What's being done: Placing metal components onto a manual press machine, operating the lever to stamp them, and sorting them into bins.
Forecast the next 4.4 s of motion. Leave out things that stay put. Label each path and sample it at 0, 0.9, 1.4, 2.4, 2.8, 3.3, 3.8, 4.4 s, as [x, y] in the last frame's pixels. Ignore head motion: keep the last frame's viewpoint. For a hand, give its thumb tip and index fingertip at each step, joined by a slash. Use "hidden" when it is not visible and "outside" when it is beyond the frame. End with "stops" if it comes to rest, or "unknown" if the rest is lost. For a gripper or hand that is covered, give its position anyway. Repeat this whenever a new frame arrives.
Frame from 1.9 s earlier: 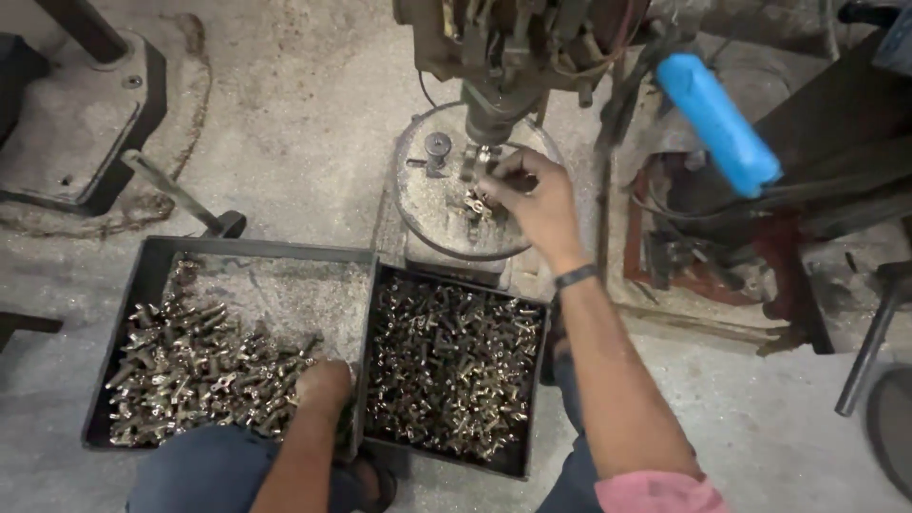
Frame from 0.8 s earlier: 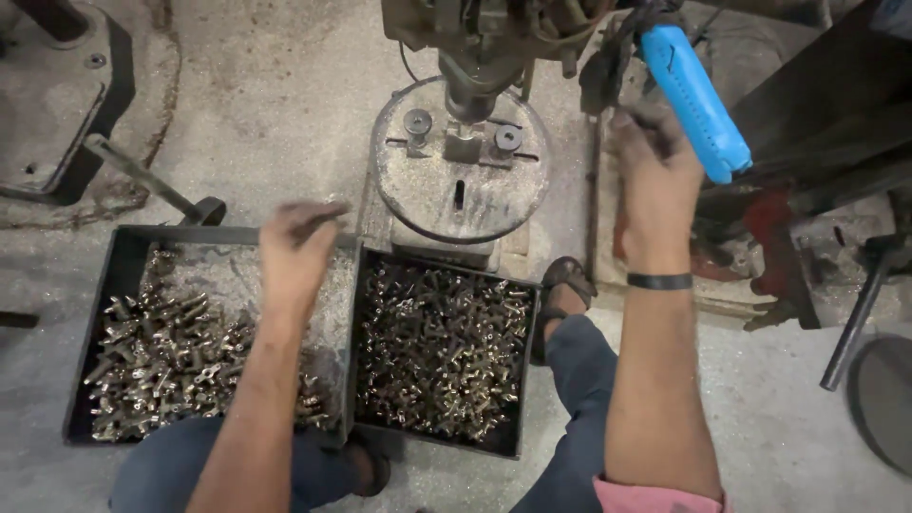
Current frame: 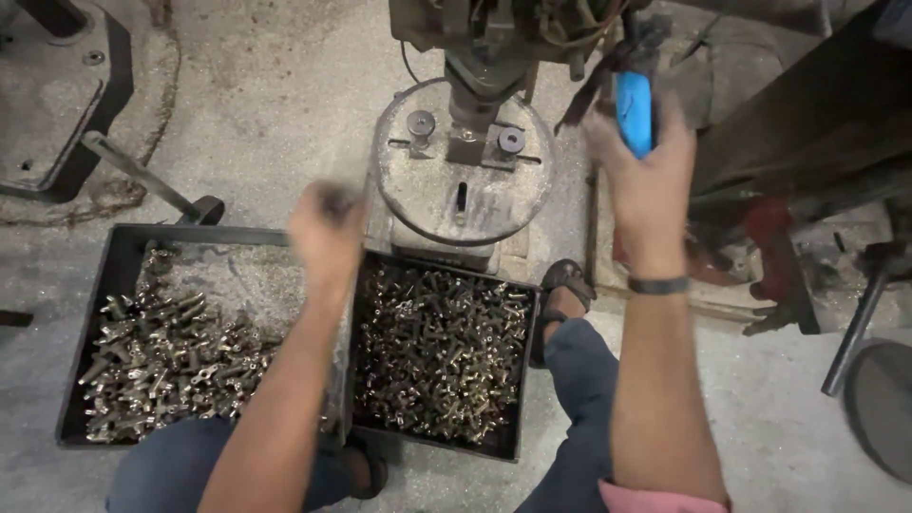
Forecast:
press lever with blue handle: [634, 111] [766, 54] [766, 54] [618, 128] [752, 53] [752, 53] [757, 42] [611, 108]
small metal component: [467, 137] [474, 147] [458, 198] stops
small metal component: hidden hidden [451, 151] [462, 134] [471, 139] [482, 189] [470, 192] [470, 192]
small metal component: hidden hidden hidden hidden hidden [346, 201] [459, 132] [468, 138]
left hand: [357, 209]/[345, 197] [302, 309]/[293, 304] [439, 180]/[429, 162] [325, 349]/[323, 353] [321, 347]/[320, 351] [334, 203]/[335, 185] [444, 143]/[426, 137] [332, 368]/[331, 368]
right hand: [594, 121]/[634, 91] [480, 169]/[489, 151] [575, 146]/[578, 133] [601, 117]/[605, 109] [474, 167]/[487, 141] [492, 202]/[500, 184] [870, 69]/[868, 53] [570, 115]/[642, 82]

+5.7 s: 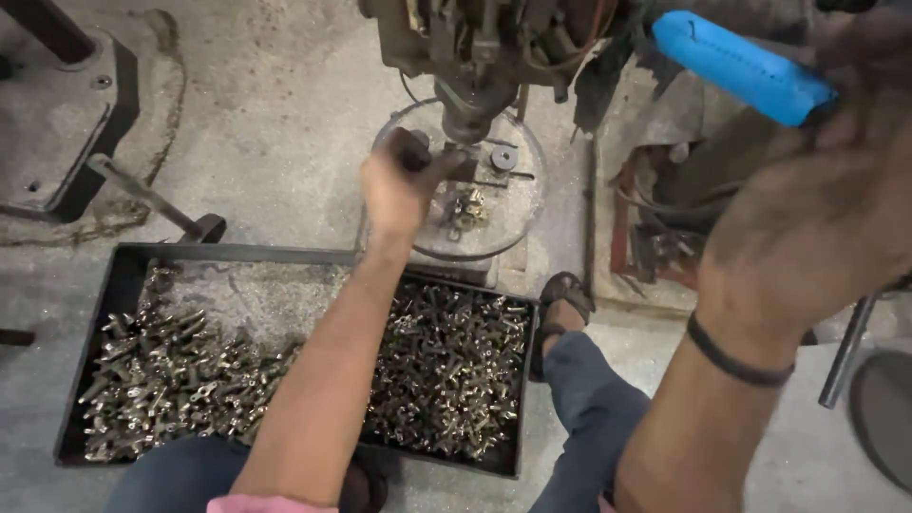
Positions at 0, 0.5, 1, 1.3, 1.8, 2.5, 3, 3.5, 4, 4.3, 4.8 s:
press lever with blue handle: [742, 67] [605, 139] [658, 150] [658, 150] [680, 137] [609, 139] [629, 164] [677, 135] stops
small metal component: [459, 152] [464, 162] [464, 162] [473, 169] [476, 209] [476, 209] [476, 209] hidden hidden hidden hidden
small metal component: hidden hidden hidden hidden [440, 194] [465, 162] [465, 162] [452, 205] hidden hidden hidden
bunch of small metal parts: hidden hidden hidden hidden [460, 217] [460, 217] [460, 217] [460, 217] [442, 223] [406, 329] hidden
left hand: [456, 165]/[432, 157] [326, 371]/[325, 374] [329, 403]/[326, 400] [321, 341]/[315, 342] [422, 206]/[422, 189] [314, 336]/[308, 334] [334, 403]/[332, 401] stops
right hand: [712, 115]/[752, 100] [578, 135]/[625, 108] [516, 180]/[519, 159] [475, 190]/[488, 178] [633, 142]/[636, 135] [564, 149]/[606, 117] [609, 158]/[575, 148] [464, 214]/[474, 198] [426, 242]/[441, 205] [435, 243]/[443, 215] [536, 186]/[543, 170]

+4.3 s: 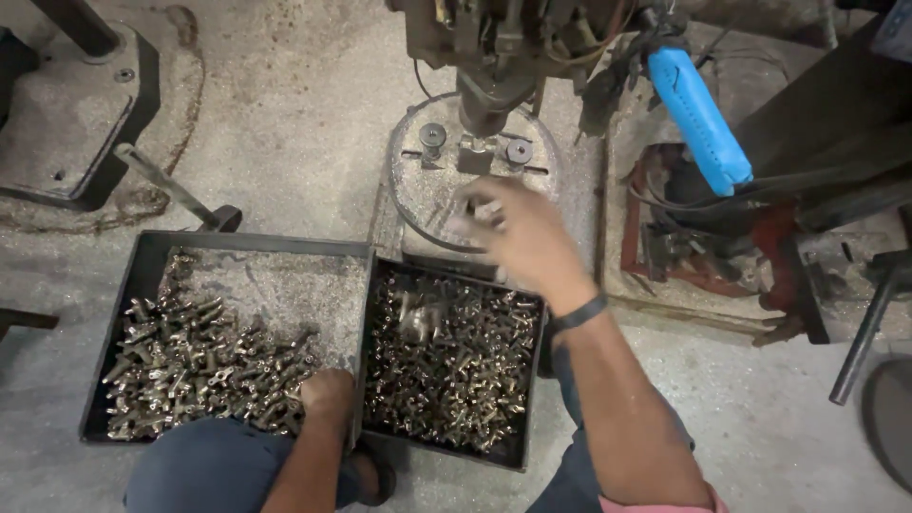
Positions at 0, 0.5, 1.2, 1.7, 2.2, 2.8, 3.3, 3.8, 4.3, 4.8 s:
press lever with blue handle: [698, 121] [698, 121] [698, 121] [698, 121] [673, 119] [641, 154] [705, 123] stops
small metal component: hidden hidden [307, 333] [475, 169] [485, 150] [485, 150] [483, 151] [482, 153] [474, 204] [474, 204]
small metal component: hidden hidden hidden hidden hidden hidden hidden hidden [322, 268] [478, 149]
left hand: [342, 385]/[340, 388] [340, 390]/[337, 388] [315, 325]/[317, 317] [459, 191]/[464, 169] [431, 172]/[413, 164] [339, 383]/[336, 388] [344, 390]/[340, 392] [343, 383]/[342, 378] [339, 280]/[316, 275] [466, 163]/[452, 151]
right hand: [451, 232]/[458, 205] [552, 178]/[559, 162] [560, 172]/[567, 162] [605, 156]/[606, 145] [636, 130]/[703, 81] [630, 143]/[606, 129] [489, 163]/[503, 158] [485, 169]/[497, 157] [514, 200]/[520, 186] [765, 99]/[771, 99]

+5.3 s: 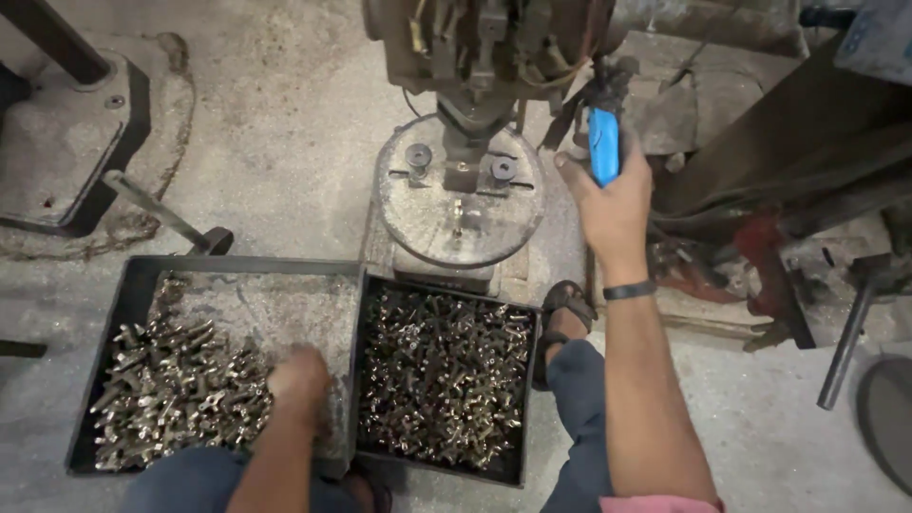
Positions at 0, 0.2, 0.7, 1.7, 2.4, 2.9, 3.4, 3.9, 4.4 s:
press lever with blue handle: [604, 145] [593, 150] [727, 70] [665, 139] [596, 147] [714, 77] [714, 77] [714, 77] [730, 82]
small metal component: [457, 217] [457, 217] [457, 217] [457, 217] [457, 217] [457, 217] [455, 220] [428, 316] hidden
small metal component: [463, 167] [463, 167] [459, 171] [470, 217] [470, 217] [470, 217] [466, 217] [441, 320] hidden
small metal component: hidden hidden hidden [450, 181] [459, 169] [459, 169] [477, 205] [452, 314] hidden
small metal component: hidden hidden hidden hidden hidden hidden hidden [343, 254] [457, 168]
left hand: [312, 361]/[308, 359] [321, 390]/[315, 388] [319, 386]/[311, 387] [443, 199]/[443, 184] [330, 394]/[329, 390] [329, 407]/[329, 409] [331, 391]/[330, 400] [351, 267]/[348, 248] [449, 180]/[425, 179]
right hand: [561, 162]/[593, 132] [557, 161]/[580, 142] [470, 192]/[474, 171] [633, 148]/[641, 145] [558, 159]/[585, 135] [554, 169]/[537, 166] [468, 230]/[479, 202] [484, 213]/[483, 191] [807, 136]/[816, 112]

